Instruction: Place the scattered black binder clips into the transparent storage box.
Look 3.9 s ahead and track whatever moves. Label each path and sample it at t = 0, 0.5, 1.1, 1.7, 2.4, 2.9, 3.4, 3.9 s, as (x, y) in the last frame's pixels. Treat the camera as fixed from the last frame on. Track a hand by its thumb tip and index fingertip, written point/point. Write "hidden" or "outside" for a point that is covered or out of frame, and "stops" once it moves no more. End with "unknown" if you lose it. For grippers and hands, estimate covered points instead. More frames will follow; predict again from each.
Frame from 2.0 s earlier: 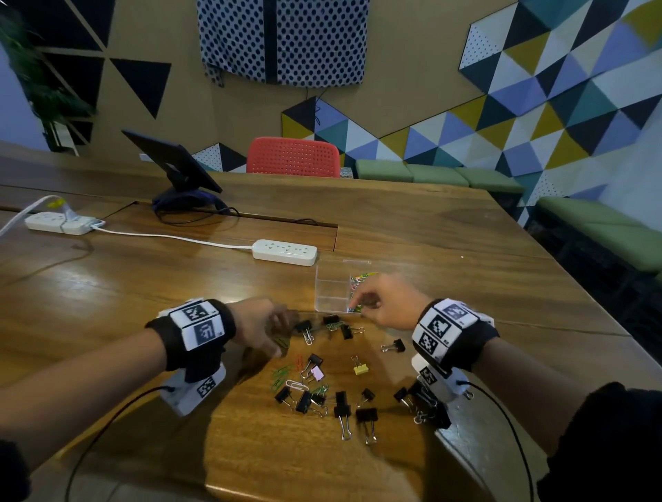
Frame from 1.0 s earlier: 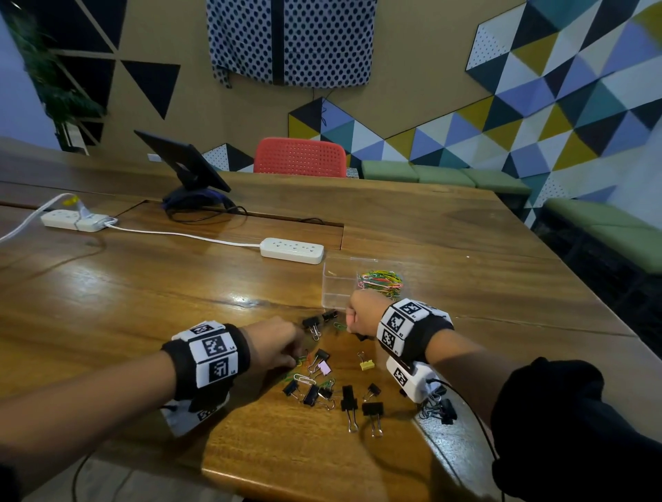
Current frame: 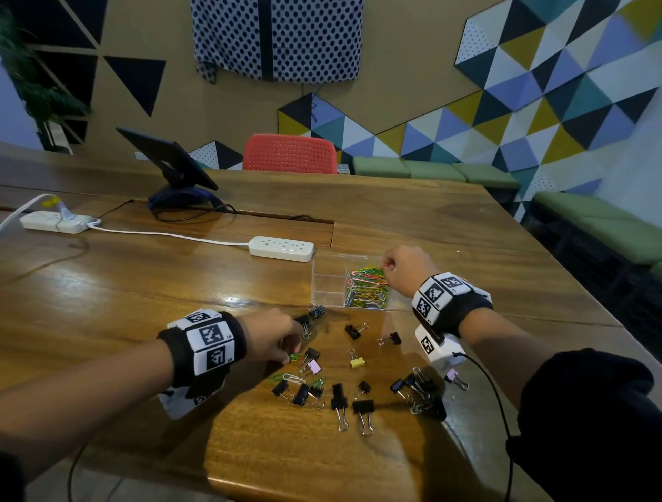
white paper clip: (294, 379) (294, 379) (294, 379) (294, 379) hidden hidden hidden (311, 375)
green paper clips: (293, 357) (351, 276) (376, 272) hidden hidden hidden hidden hidden
left hand: (294, 355)/(300, 349) (351, 277)/(351, 276) (371, 266)/(375, 266) (342, 300)/(352, 297) (306, 408)/(316, 370) (303, 384)/(304, 372) (308, 382)/(310, 374) (309, 369)/(314, 366)
right hand: (387, 265)/(382, 271) (388, 344)/(384, 340) (418, 358)/(406, 353) (408, 376)/(396, 366) (341, 417)/(323, 387) (320, 384)/(317, 373) (343, 364)/(343, 372) (390, 268)/(389, 269)

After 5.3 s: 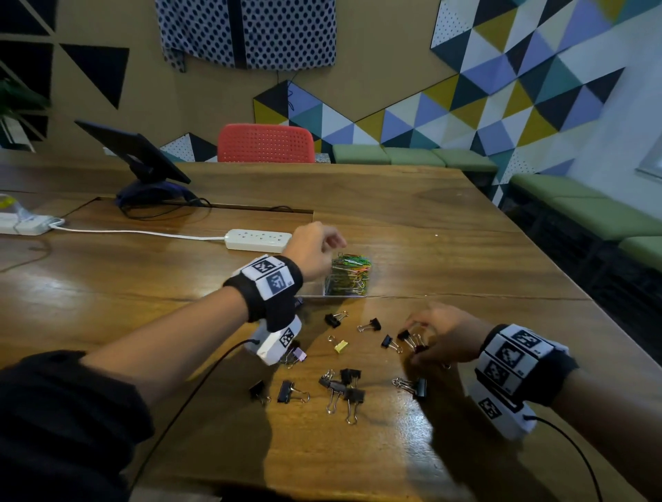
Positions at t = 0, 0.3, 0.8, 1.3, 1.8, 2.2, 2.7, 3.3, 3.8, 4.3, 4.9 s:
black binder clip: (374, 324) (374, 324) (371, 324) (377, 332) (382, 339) (379, 343) stops
white paper clip: hidden hidden hidden hidden (288, 321) (303, 322) (334, 314) (362, 313) (350, 260) hidden hidden
silver paper clip: hidden hidden hidden hidden hidden hidden (404, 378) (404, 379) (376, 309) (352, 252) hidden
left hand: (326, 247)/(345, 246) (283, 306)/(291, 302) (275, 317)/(280, 306) (280, 324)/(290, 310) (285, 318)/(283, 316) (302, 321)/(299, 316) (331, 312)/(333, 307) (360, 308)/(361, 305) (347, 252)/(346, 253) (339, 251)/(336, 253) (292, 346)/(303, 325)
right hand: (411, 359)/(401, 328) (404, 349)/(390, 333) (367, 335)/(358, 316) (359, 322)/(341, 313) (390, 341)/(379, 330) (391, 347)/(384, 334) (415, 371)/(404, 364) (406, 380)/(396, 368) (399, 343)/(398, 347) (363, 246)/(354, 250) (348, 327)/(332, 315)

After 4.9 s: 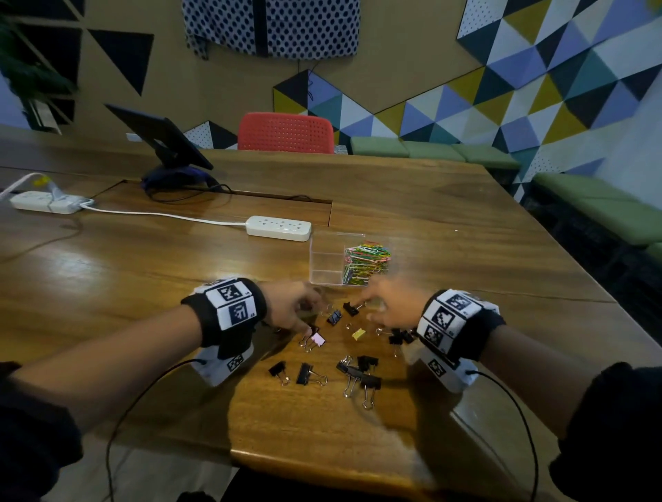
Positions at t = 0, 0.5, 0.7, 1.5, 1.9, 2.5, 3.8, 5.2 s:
black binder clip: (304, 374) (304, 374) (315, 363) (328, 251) (332, 251) (333, 273) hidden hidden
black binder clip: (371, 382) (371, 382) (370, 381) (394, 345) (394, 340) (390, 329) (327, 264) hidden
black binder clip: (351, 308) (351, 308) (351, 308) (351, 308) (351, 308) (351, 308) (351, 308) (363, 316)
left hand: (311, 331)/(322, 311) (317, 392)/(329, 358) (318, 369)/(324, 360) (331, 253)/(338, 251) (333, 244)/(335, 245) (337, 234)/(343, 234) (317, 346)/(329, 313) (317, 321)/(318, 316)
right hand: (366, 315)/(350, 303) (366, 367)/(353, 331) (366, 396)/(352, 352) (393, 361)/(383, 354) (390, 358)/(382, 352) (383, 344)/(375, 340) (332, 240)/(325, 238) (352, 330)/(350, 324)

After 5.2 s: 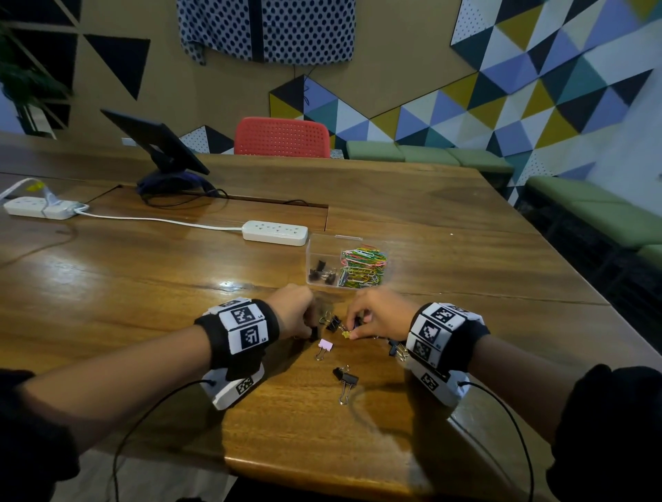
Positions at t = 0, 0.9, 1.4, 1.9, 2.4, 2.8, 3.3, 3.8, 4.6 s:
yellow binder clip: (345, 334) (348, 334) (349, 333) (360, 291) (328, 245) (320, 277) stops
lilac binder clip: (325, 345) (325, 345) (325, 345) (325, 345) (324, 341) (319, 321) (317, 244) (323, 255) (334, 274)
black binder clip: (359, 321) (352, 322) (347, 293) (341, 265) (337, 239) hidden hidden hidden hidden
black binder clip: (313, 332) (334, 248) hidden hidden hidden hidden hidden hidden hidden
left hand: (314, 326)/(315, 321) (334, 247)/(333, 241) (334, 238)/(346, 235) (332, 342)/(340, 311) (326, 350)/(327, 332) (325, 332)/(323, 320) (324, 254)/(320, 251) (328, 242)/(329, 247) (354, 394)/(360, 360)
right hand: (348, 335)/(347, 329) (348, 332)/(338, 325) (348, 336)/(341, 327) (359, 297)/(356, 289) (332, 244)/(327, 241) (319, 241)/(325, 241) (362, 261)/(364, 266) (428, 360)/(415, 321) (415, 346)/(408, 337)

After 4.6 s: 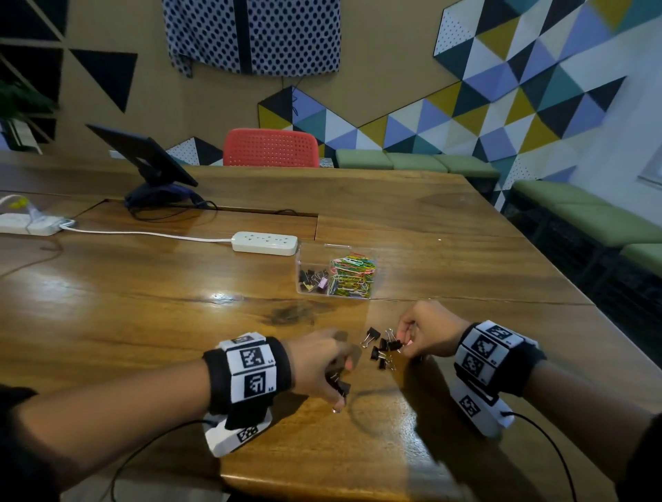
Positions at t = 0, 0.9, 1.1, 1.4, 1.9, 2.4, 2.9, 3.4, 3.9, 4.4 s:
black binder clip: (340, 388) (336, 373) (340, 373) (339, 365) (318, 252) (314, 246) hidden hidden hidden hidden
black binder clip: (395, 345) (401, 351) (396, 349) (397, 348) (392, 346) (386, 340) (339, 262) (317, 253) hidden hidden
left hand: (345, 403)/(350, 368) (339, 380)/(349, 363) (339, 380)/(348, 365) (337, 371)/(347, 360) (322, 261)/(325, 249) (315, 252)/(320, 243) (299, 255)/(313, 249) (323, 326)/(326, 322) (353, 365)/(359, 347) (379, 366)/(372, 322)
right hand: (405, 353)/(399, 343) (401, 364)/(395, 341) (395, 359)/(381, 335) (399, 359)/(382, 339) (397, 355)/(381, 336) (390, 350)/(376, 328) (337, 271)/(334, 251) (315, 258)/(311, 235) (336, 255)/(314, 242) (387, 363)/(373, 325)

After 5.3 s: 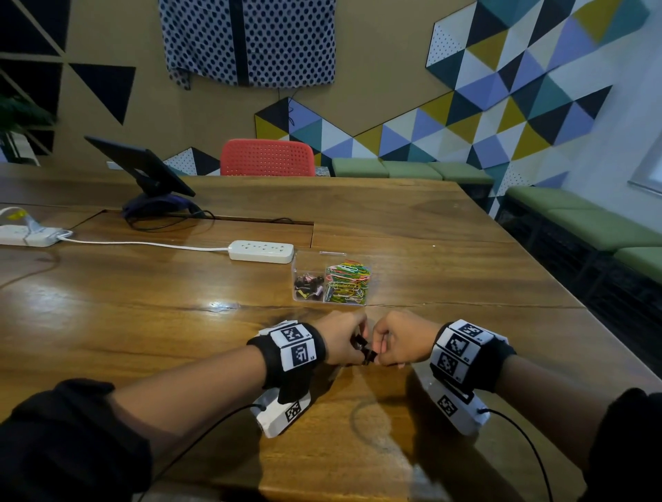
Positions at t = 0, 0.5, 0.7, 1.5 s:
black binder clip: (358, 342) (337, 319) (309, 267) hidden
small black binder clip: (369, 355) (373, 349) (370, 349) (312, 251)
left hand: (365, 357)/(366, 334) (337, 322)/(345, 308) (310, 272)/(316, 262) (292, 273)/(301, 266)
right hand: (375, 362)/(377, 356) (381, 358)/(382, 350) (380, 357)/(379, 349) (321, 252)/(317, 247)

